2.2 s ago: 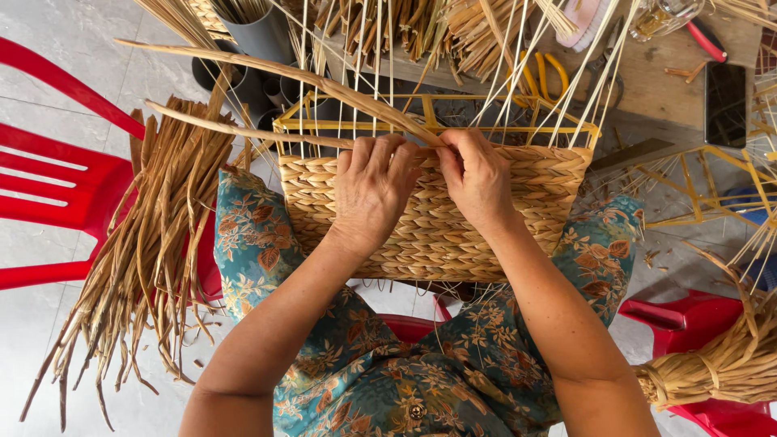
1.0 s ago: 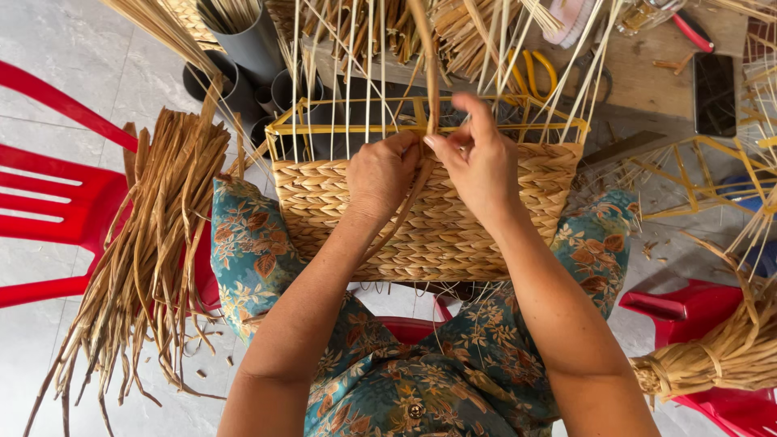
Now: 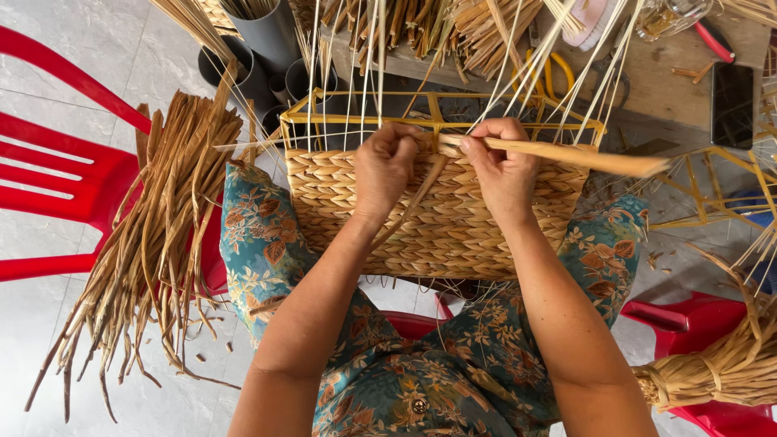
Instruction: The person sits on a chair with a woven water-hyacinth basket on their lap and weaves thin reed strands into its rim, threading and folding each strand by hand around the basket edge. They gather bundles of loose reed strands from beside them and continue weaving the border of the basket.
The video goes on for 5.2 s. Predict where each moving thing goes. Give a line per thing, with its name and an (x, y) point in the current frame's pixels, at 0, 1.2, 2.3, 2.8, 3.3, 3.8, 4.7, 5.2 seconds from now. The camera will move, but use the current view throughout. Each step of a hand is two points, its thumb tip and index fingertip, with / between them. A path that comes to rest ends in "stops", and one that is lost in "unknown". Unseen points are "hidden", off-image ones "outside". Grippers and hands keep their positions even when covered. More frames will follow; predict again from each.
woven water-hyacinth basket on yellow frame: (437, 204) (437, 202) (443, 200) (446, 201) (443, 205) (447, 210) stops
long tan reed strand: (552, 152) (502, 152) (456, 139) (401, 178) (299, 172) (298, 193) (276, 182) (281, 238)
long tan reed strand: (401, 218) (386, 238) (386, 238) (386, 238) (386, 238) (386, 238) (252, 224) (381, 69)
left hand: (406, 137)/(419, 135) (418, 170)/(397, 157) (393, 172)/(400, 167) (388, 205)/(386, 196) (311, 174)/(290, 154) (313, 208)/(302, 185) (393, 175)/(394, 164) (437, 166)/(428, 158)
right hand: (461, 136)/(470, 134) (624, 137)/(611, 133) (603, 131)/(606, 129) (605, 133)/(610, 130) (610, 136)/(615, 133) (617, 149)/(623, 145) (456, 172)/(456, 147) (452, 151)/(456, 143)

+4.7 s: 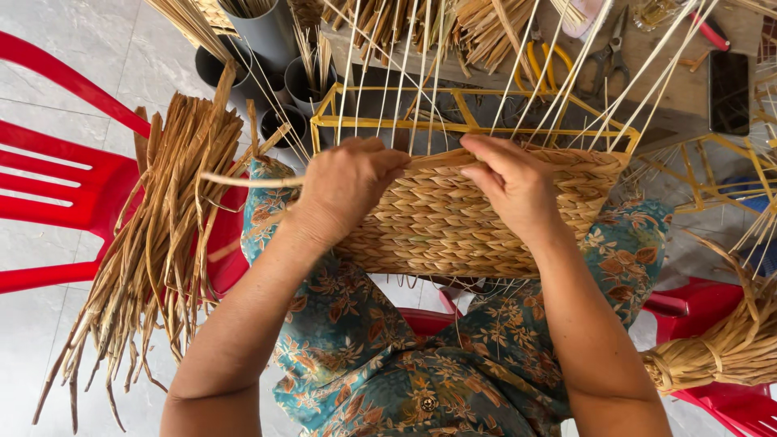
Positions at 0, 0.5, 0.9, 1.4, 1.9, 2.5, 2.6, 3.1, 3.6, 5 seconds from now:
long tan reed strand: (285, 182) (290, 238) (345, 213) (403, 187) (432, 168) (245, 159) (251, 148) (439, 120) (381, 129) (252, 149)
long tan reed strand: (261, 226) (385, 65) (459, 63) (312, 131) (309, 160) (275, 160) (276, 159) (306, 161) (291, 189) (282, 157)
left hand: (402, 172)/(403, 160) (446, 161)/(437, 153) (455, 155)/(456, 142) (392, 142)/(380, 132) (422, 199)/(423, 146) (401, 142)/(389, 128) (420, 155)/(398, 142) (434, 114)/(440, 106) (419, 166)/(421, 132) (380, 150)/(387, 145)
right hand: (465, 166)/(465, 141) (459, 146)/(463, 138) (467, 140)/(467, 135) (450, 150)/(450, 138) (453, 137)/(458, 130) (433, 153)/(435, 141) (435, 145)/(438, 138) (452, 138)/(454, 134) (439, 138)/(433, 131) (425, 159)/(425, 140)

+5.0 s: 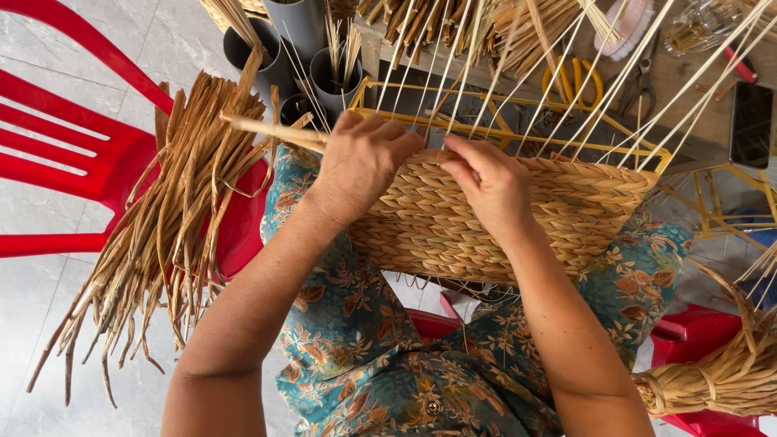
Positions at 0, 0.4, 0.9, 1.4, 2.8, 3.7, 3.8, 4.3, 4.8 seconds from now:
long tan reed strand: (285, 134) (292, 201) (288, 219) (360, 200) (284, 221) stops
long tan reed strand: (310, 146) (376, 60) (417, 55) (309, 140) (324, 155) stops
pale tapered reed strand: hidden hidden hidden hidden (264, 92) (339, 173) (344, 169) (317, 176) (319, 182)
left hand: (406, 148)/(414, 143) (449, 146)/(438, 131) (436, 159)/(438, 147) (380, 140)/(368, 137) (244, 163)/(242, 165) (236, 177)/(231, 156) (280, 184)/(277, 154) (441, 206)/(450, 170) (434, 212)/(447, 171)
right hand: (449, 161)/(452, 142) (456, 142)/(463, 139) (456, 140)/(456, 136) (446, 146)/(448, 139) (435, 202)/(422, 195) (476, 188)/(475, 171) (462, 190)/(463, 176) (454, 210)/(463, 184) (456, 199)/(464, 183)

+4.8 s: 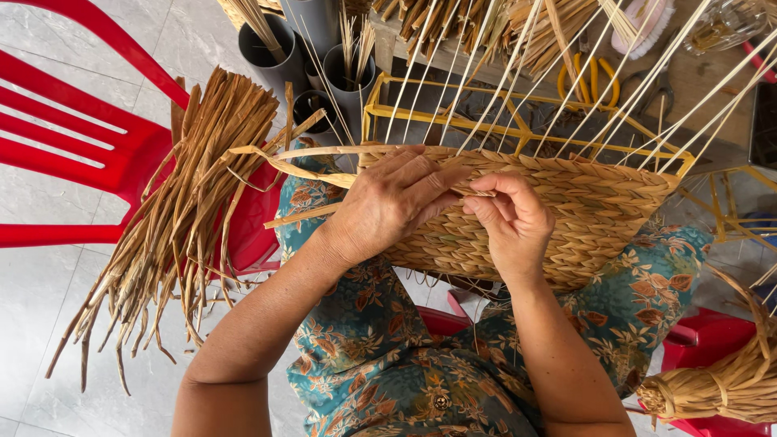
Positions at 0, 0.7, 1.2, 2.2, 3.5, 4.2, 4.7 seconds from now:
long tan reed strand: (306, 215) (306, 215) (306, 215) (306, 215) (292, 109) (484, 66) (310, 124)
long tan reed strand: (340, 149) (340, 149) (338, 149) (336, 150) (292, 154) (325, 153) (395, 159)
pale tapered reed strand: (334, 178) (342, 173) (325, 168) (330, 163) (286, 157) (322, 162) (290, 169)
left hand: (449, 210)/(464, 169) (453, 209)/(463, 176) (426, 176)/(438, 147) (451, 156)/(452, 141) (419, 131)/(409, 123) (438, 135)/(430, 131) (388, 140)/(369, 132)
right hand: (470, 198)/(479, 182) (472, 195)/(481, 185) (488, 156)/(492, 135) (475, 171)/(481, 168) (441, 149)/(444, 138) (464, 136)/(466, 129) (441, 140)/(445, 135)

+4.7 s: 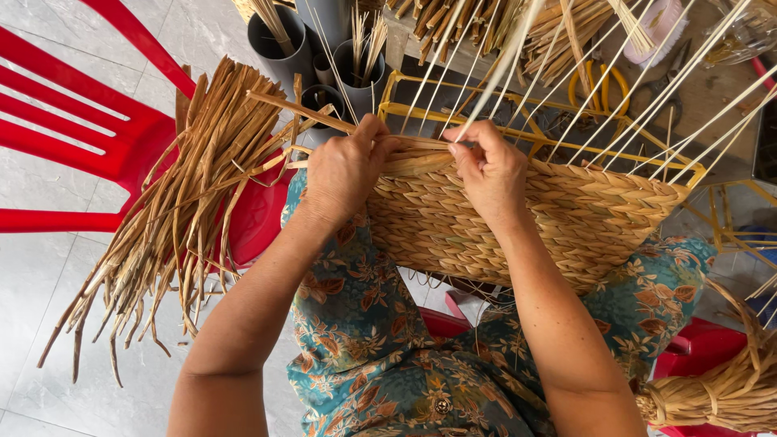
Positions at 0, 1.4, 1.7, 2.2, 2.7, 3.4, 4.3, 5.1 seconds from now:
long tan reed strand: (328, 119) (393, 136) (405, 144) (302, 179) (397, 153) (405, 150) (361, 68) (338, 72)
long tan reed strand: (407, 158) (394, 145) (389, 140) (388, 155) (387, 168) (292, 160) (392, 63) (320, 116)
pale tapered reed strand: (297, 164) (266, 165) (279, 124) (325, 120) (219, 124) (275, 176) (275, 188) (274, 201)
left hand: (398, 139)/(379, 130) (359, 108)/(362, 112) (396, 185)/(394, 172) (456, 93)/(458, 87) (378, 126)/(376, 69) (405, 175)/(390, 149) (417, 153)/(404, 145) (396, 149)/(393, 106)
right hand: (451, 141)/(456, 136) (435, 144)/(440, 133) (440, 135)/(446, 133) (456, 134)/(462, 128) (440, 133)/(437, 128) (439, 133)/(447, 131) (426, 134)/(434, 130) (423, 133)/(419, 126)

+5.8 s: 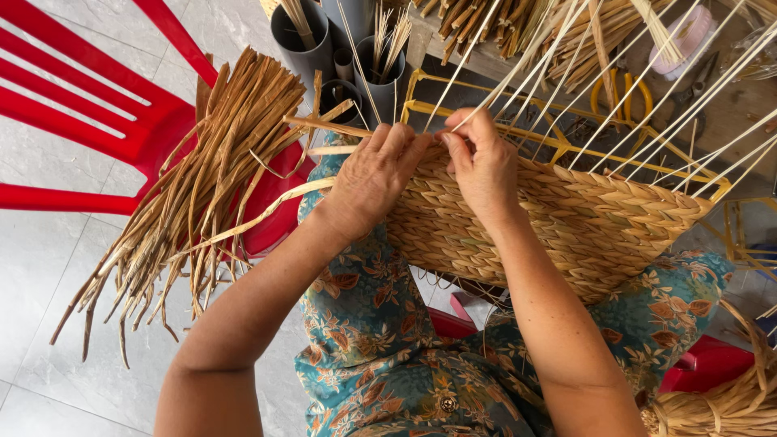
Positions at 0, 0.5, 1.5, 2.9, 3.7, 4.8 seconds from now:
long tan reed strand: (346, 130) (404, 142) (379, 181) (400, 140) (371, 86) (407, 95)
long tan reed strand: (334, 149) (352, 152) (385, 157) hidden (412, 78) (419, 91)
pale tapered reed strand: (291, 194) (248, 167) (243, 57) (246, 176) (267, 158) (277, 150)
left hand: (408, 169)/(425, 130) (399, 145)/(389, 130) (332, 65)/(386, 71) (402, 137)/(378, 128) (402, 119)/(414, 115) (400, 116)/(418, 111)
right hand: (448, 130)/(456, 127) (420, 149)/(423, 130) (434, 123)/(437, 118) (407, 152)/(411, 130) (418, 135)/(415, 119) (413, 154)/(411, 128)

